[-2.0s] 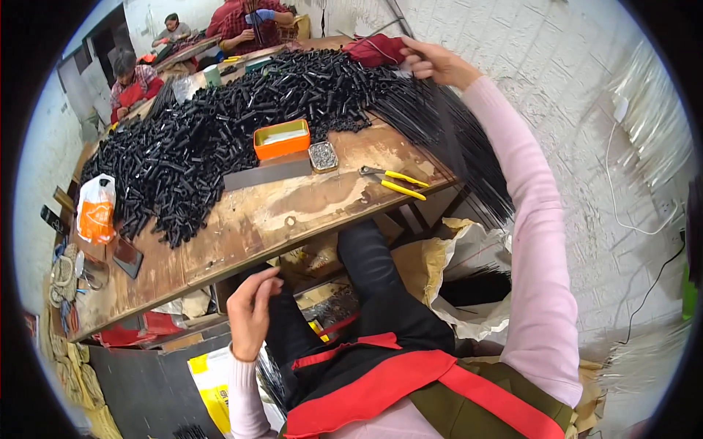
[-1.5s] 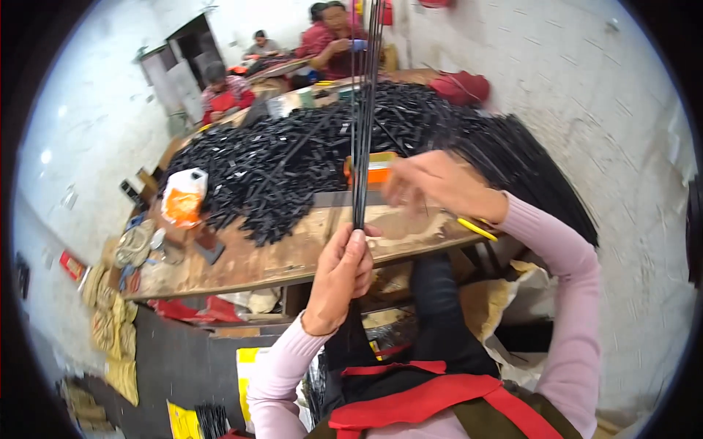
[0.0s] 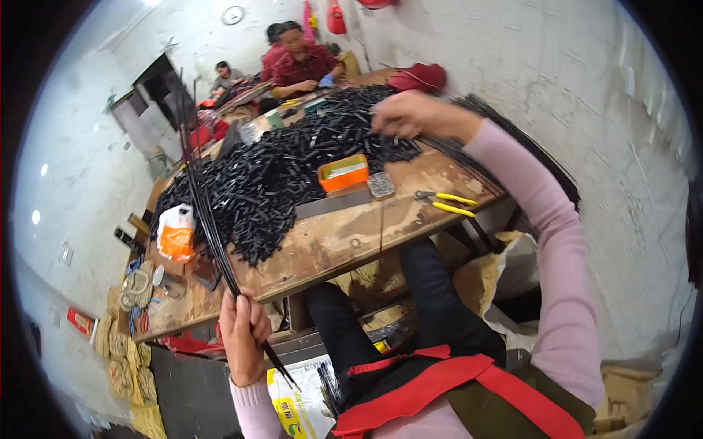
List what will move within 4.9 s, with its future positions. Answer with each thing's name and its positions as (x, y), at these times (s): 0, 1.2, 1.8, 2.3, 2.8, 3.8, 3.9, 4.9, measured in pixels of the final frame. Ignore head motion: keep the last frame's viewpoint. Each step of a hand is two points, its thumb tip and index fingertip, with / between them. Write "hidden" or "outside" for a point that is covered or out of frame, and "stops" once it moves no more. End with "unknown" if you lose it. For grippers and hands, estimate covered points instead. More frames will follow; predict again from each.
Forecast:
bundle of black umbrella ribs: (214, 236) (341, 192) (316, 200) (327, 228) (336, 226) (343, 233) (338, 227) (323, 227)
left hand: (241, 297)/(250, 294) (345, 247)/(355, 250) (335, 253)/(348, 246) (322, 239)/(348, 233) (330, 234)/(354, 229) (335, 249)/(338, 240) (329, 238)/(330, 224) (327, 223)/(328, 210)
right hand: (375, 116)/(379, 131) (452, 94)/(456, 95) (337, 116)/(334, 130) (303, 162)/(289, 180) (315, 197)/(305, 203) (349, 267)/(344, 261) (348, 264)/(341, 255) (339, 179)/(329, 174)

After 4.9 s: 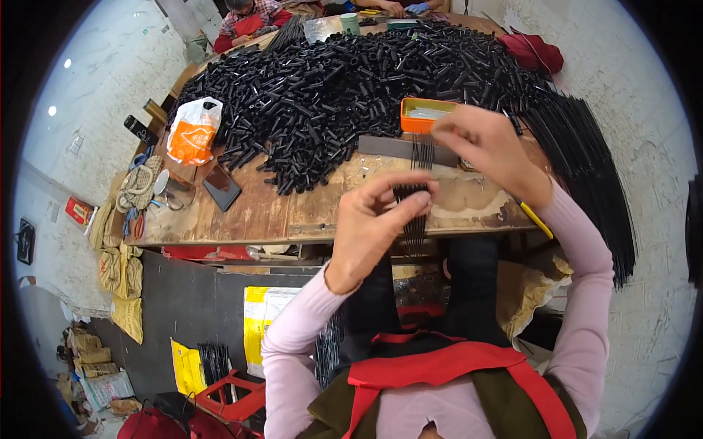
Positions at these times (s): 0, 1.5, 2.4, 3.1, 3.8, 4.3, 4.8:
bundle of black umbrella ribs: (415, 198) (421, 212) (418, 207) (421, 199) stops
thin metal wire: hidden (431, 189) (416, 187) (418, 269) (417, 279) (416, 274) (416, 267)
left hand: (424, 195)/(429, 176) (427, 198)/(433, 179) (426, 222)/(424, 197) (412, 233)/(437, 207) (409, 226)/(438, 206) (415, 230)/(438, 207) (416, 230)/(437, 207)
right hand: (446, 134)/(437, 122) (467, 203)/(453, 185) (462, 158)/(446, 141) (438, 114)/(437, 111) (448, 151)/(436, 139) (447, 150)/(436, 137) (443, 145)/(434, 135)

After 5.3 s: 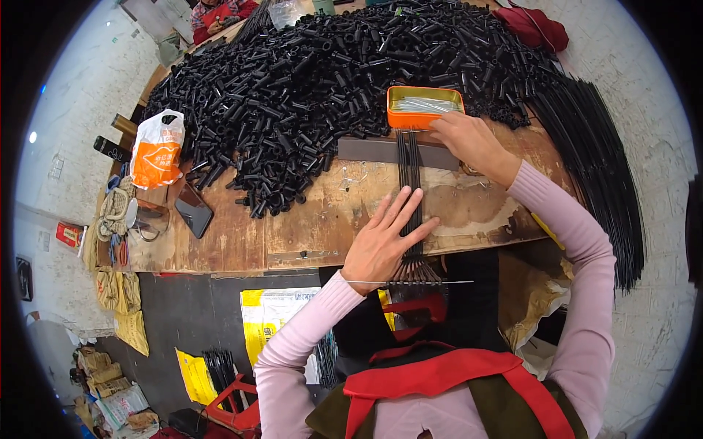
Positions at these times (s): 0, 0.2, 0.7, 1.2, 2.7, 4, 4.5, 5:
bundle of black umbrella ribs: (411, 203) (412, 203) (410, 204) (408, 261) hidden (410, 256) (454, 172) (417, 200)
thin metal wire: (412, 282) (413, 277) (414, 277) (409, 385) hidden (411, 370) hidden hidden
thin metal wire: (420, 131) (420, 130) (398, 132) (393, 146) hidden (391, 146) hidden hidden
left hand: (406, 242)/(436, 218) (405, 244)/(436, 218) (404, 247)/(434, 217) (391, 257)/(432, 230) unknown
right hand: (437, 136)/(435, 128) (441, 132)/(438, 124) (421, 128)/(414, 122) (428, 97)/(427, 93) (422, 139)/(418, 134) (454, 219)/(416, 174) (489, 151)/(454, 149) (514, 244)/(543, 232)

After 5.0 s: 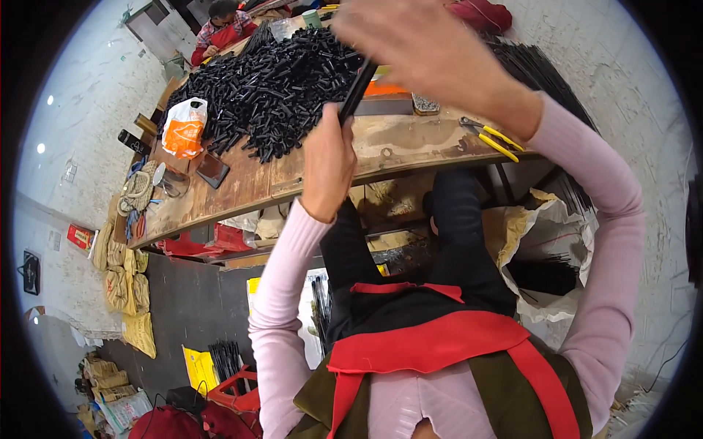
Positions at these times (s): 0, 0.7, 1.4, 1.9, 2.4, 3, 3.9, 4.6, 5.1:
bundle of black umbrella ribs: (357, 90) (399, 166) (389, 188) (388, 195) (389, 190) (387, 191) (398, 284) (405, 291) (404, 292)
black plastic umbrella runner: hidden hidden hidden hidden (281, 109) (355, 125) (304, 218) (327, 233) (327, 233)
slim black plastic notch tube: hidden hidden hidden hidden hidden hidden (312, 203) (341, 211) (345, 212)
left hand: (347, 123)/(343, 124) (409, 244)/(407, 233) (324, 148)/(326, 144) (302, 72)/(296, 65) (291, 110)/(288, 106) (367, 132)/(366, 123) (313, 203)/(316, 203) (337, 214)/(346, 209) (340, 218)/(345, 212)
right hand: (381, 61)/(358, 31) (395, 174)/(391, 197) (384, 196)/(380, 192) (386, 207)/(380, 205) (385, 196)/(379, 195) (390, 192)/(379, 196) (370, 249)/(367, 249) stops

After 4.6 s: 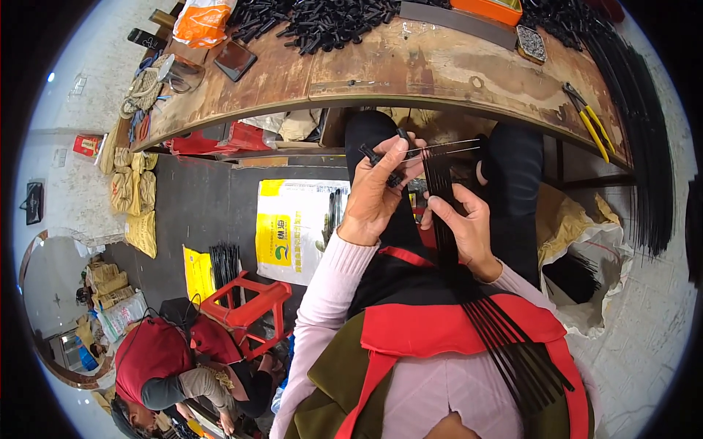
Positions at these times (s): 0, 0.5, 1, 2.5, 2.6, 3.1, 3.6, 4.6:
thin metal wire: (442, 154) (440, 154) (438, 152) (426, 152) stops
thin metal wire: (444, 145) (442, 145) (440, 144) (426, 145) stops
black plastic umbrella runner: (379, 164) (378, 164) (372, 174) (363, 146) (377, 130) (404, 125) (399, 116) (400, 122)
slim black plastic notch tube: (404, 140) (409, 143) (411, 142) (411, 144) (409, 147) (414, 144) (412, 139) (391, 102)
left hand: (399, 144)/(409, 139) (402, 149)/(408, 143) (408, 159)/(411, 144) (377, 114)/(399, 101) (394, 98)/(417, 90) (414, 136)/(414, 117) (411, 128)/(402, 114) (404, 127)/(400, 114)
right hand: (432, 201)/(427, 197) (429, 201)/(425, 199) (429, 199)/(426, 193) (430, 186)/(413, 169) (429, 188)/(413, 169) (432, 187)/(417, 164) stops

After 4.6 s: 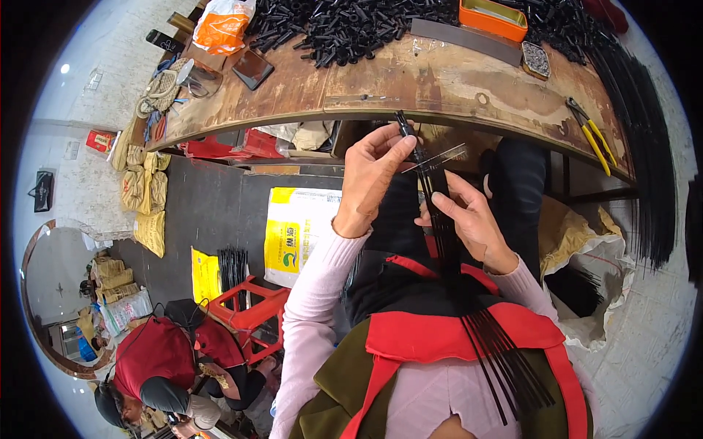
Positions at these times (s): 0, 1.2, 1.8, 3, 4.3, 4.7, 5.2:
bundle of black umbrella ribs: (449, 263) (449, 265) (451, 264) (409, 208) (408, 198) (415, 200) (410, 185)
thin metal wire: (435, 162) (438, 160) (443, 161) (424, 158) (421, 141) (414, 153) (440, 143)
thin metal wire: (435, 157) (438, 155) (443, 157) (424, 152) (417, 137) (418, 145) (439, 137)
black plastic umbrella runner: (409, 135) (412, 144) (410, 146) (390, 134) (388, 130) (392, 141) (414, 119)
slim black plastic notch tube: (401, 116) (404, 123) (403, 124) (382, 106) (376, 105) (379, 116) (407, 85)
left hand: (412, 140)/(409, 127) (420, 175)/(395, 128) (414, 176)/(394, 130) (400, 168)/(401, 143) (390, 151)/(400, 132) (401, 166)/(407, 149) (434, 159)/(428, 146)
right hand: (434, 196)/(424, 175) (434, 195)/(422, 172) (434, 197)/(421, 175) (417, 191)/(412, 175) (418, 180)/(417, 169) (416, 187)/(412, 179) (427, 172)/(427, 164)

